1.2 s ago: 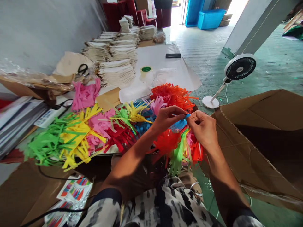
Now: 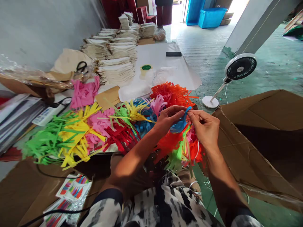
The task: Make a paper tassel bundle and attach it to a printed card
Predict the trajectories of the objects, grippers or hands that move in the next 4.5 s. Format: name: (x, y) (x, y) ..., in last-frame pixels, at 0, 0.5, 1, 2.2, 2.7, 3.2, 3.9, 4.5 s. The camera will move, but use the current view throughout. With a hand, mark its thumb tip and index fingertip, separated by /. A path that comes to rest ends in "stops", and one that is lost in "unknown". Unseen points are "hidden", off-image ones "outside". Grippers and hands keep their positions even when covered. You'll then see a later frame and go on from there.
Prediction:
multicolored paper tassel bundle on white string: (182, 145) (182, 145) (182, 145) (183, 144) (190, 142) (187, 139) (189, 136) (184, 140)
blue paper tassel: (180, 124) (179, 123) (181, 124) hidden (187, 120) (173, 129) (171, 125) (171, 128)
pink paper tassel: (158, 103) (158, 103) (158, 103) (158, 103) (158, 103) (157, 103) (147, 91) (178, 110)
left hand: (187, 114)/(186, 111) (187, 114)/(184, 109) (190, 115)/(186, 110) (185, 108)/(186, 107) (187, 126)/(186, 122) (160, 120)/(161, 121) (151, 77)/(150, 76) (186, 111)/(187, 108)
right hand: (189, 113)/(186, 113) (190, 111)/(193, 107) (187, 111)/(188, 111) (190, 110)/(187, 113) (202, 105)/(201, 109) (205, 101)/(207, 106) (206, 99)/(205, 105) (188, 106)/(187, 107)

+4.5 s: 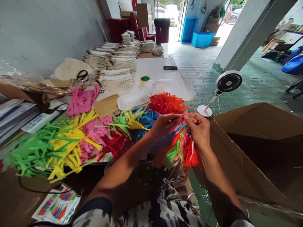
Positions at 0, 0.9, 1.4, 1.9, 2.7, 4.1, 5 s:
multicolored paper tassel bundle on white string: (181, 148) (178, 150) (178, 149) (178, 149) (178, 149) (176, 145) (172, 151)
blue paper tassel: (168, 136) (163, 142) (163, 143) (162, 145) (163, 145) (159, 141) (156, 148)
pink paper tassel: (174, 120) (172, 127) (171, 128) (170, 129) (170, 133) (166, 130) (162, 135)
yellow paper tassel: (135, 120) (135, 120) (135, 120) (135, 120) (135, 120) (133, 119) (168, 122)
left hand: (182, 121)/(183, 118) (179, 118)/(178, 119) (178, 117)/(177, 118) (177, 116)/(173, 119) (179, 119)/(178, 119) (148, 131)/(150, 131) (175, 120)/(173, 117)
right hand: (184, 116)/(183, 117) (179, 117)/(179, 118) (179, 117)/(178, 121) (177, 118)/(178, 125) (176, 120)/(179, 127) (185, 115)/(186, 118) (175, 115)/(176, 119)

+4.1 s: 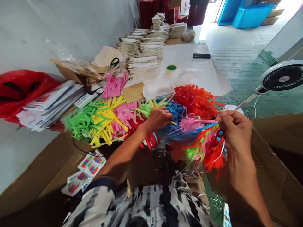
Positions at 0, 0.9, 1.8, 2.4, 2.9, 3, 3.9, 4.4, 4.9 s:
multicolored paper tassel bundle on white string: (201, 142) (196, 147) (193, 145) (193, 144) (192, 144) (192, 144) stops
blue paper tassel: (182, 134) (178, 140) stops
pink paper tassel: (192, 124) (187, 129) (183, 130) (182, 131) (184, 130) (184, 130) (185, 131) hidden hidden
yellow paper tassel: (159, 107) (201, 115) (190, 120) (184, 122) (181, 119) (181, 119) (186, 122) (186, 123) (188, 124)
left hand: (170, 122)/(172, 123) (205, 115)/(202, 111) (200, 114)/(197, 112) (199, 112)/(194, 114) (196, 109)/(191, 109) (195, 107)/(191, 106) (200, 114)/(194, 113) (202, 113)/(195, 117) (206, 116)/(198, 113)
right hand: (220, 111)/(220, 115) (207, 110)/(206, 114) (199, 110)/(199, 113) (199, 110)/(200, 113) (198, 109)/(198, 113) (197, 110)/(198, 114) (197, 113)/(199, 117) (198, 111)/(200, 116) (201, 111)/(202, 116)

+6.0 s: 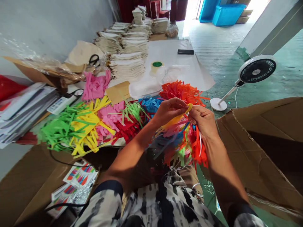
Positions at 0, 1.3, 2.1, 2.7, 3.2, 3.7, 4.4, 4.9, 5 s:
multicolored paper tassel bundle on white string: (184, 141) (184, 139) (184, 133) (182, 131) (175, 140) (175, 140) (176, 140) stops
blue paper tassel: (168, 141) (167, 137) (167, 134) (168, 134) hidden hidden hidden hidden hidden
pink paper tassel: (173, 131) (175, 126) (176, 121) (175, 121) hidden hidden hidden hidden hidden
yellow paper tassel: (174, 120) (177, 117) (168, 119) (166, 119) (165, 119) (167, 119) (165, 125) (164, 130) (165, 130)
light green paper tassel: (132, 112) (132, 112) (132, 112) (145, 118) (156, 124) (157, 127) (158, 129) (155, 127) (155, 127)
left hand: (190, 111)/(186, 107) (188, 104)/(183, 105) (164, 110)/(169, 109) (145, 119)/(144, 121) (169, 109)/(165, 107) (172, 112)/(167, 109) (166, 108)/(166, 110) (167, 102)/(163, 104) (168, 104)/(164, 105)
right hand: (188, 109)/(187, 111) (195, 103)/(191, 108) (192, 98)/(193, 102) (187, 101)/(187, 102) (169, 106)/(168, 104) (170, 108)/(168, 107) (170, 106)/(169, 108) (169, 107)/(170, 112) (169, 107)/(171, 112)

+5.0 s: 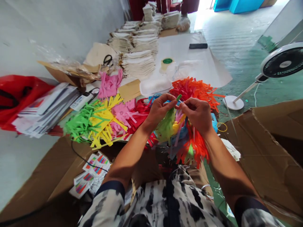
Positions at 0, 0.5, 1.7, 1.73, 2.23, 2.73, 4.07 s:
multicolored paper tassel bundle on white string: (188, 140) (188, 140) (190, 140) (190, 140) (189, 140) (189, 139) (196, 139)
light green paper tassel: (166, 124) (166, 127) (167, 133) (167, 134) (167, 132) (167, 135) (179, 136)
left hand: (180, 101)/(176, 102) (183, 107)/(176, 103) (180, 97)/(178, 100) (180, 97)/(178, 101) (181, 109)/(183, 107) (179, 104)/(178, 105) unknown
right hand: (180, 104)/(182, 110) (179, 106)/(180, 109) (180, 108)/(182, 110) (179, 108)/(182, 110) (179, 107)/(183, 109) (179, 109)/(182, 110) (199, 89)/(202, 94)

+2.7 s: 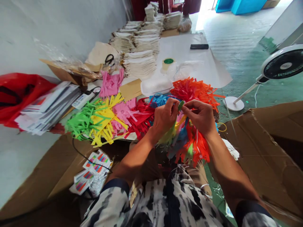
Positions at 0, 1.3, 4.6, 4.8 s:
multicolored paper tassel bundle on white string: (188, 137) (196, 137) hidden hidden
light green paper tassel: (167, 134) (179, 136) hidden hidden
right hand: (179, 108)/(182, 109) (199, 89)/(202, 93) unknown

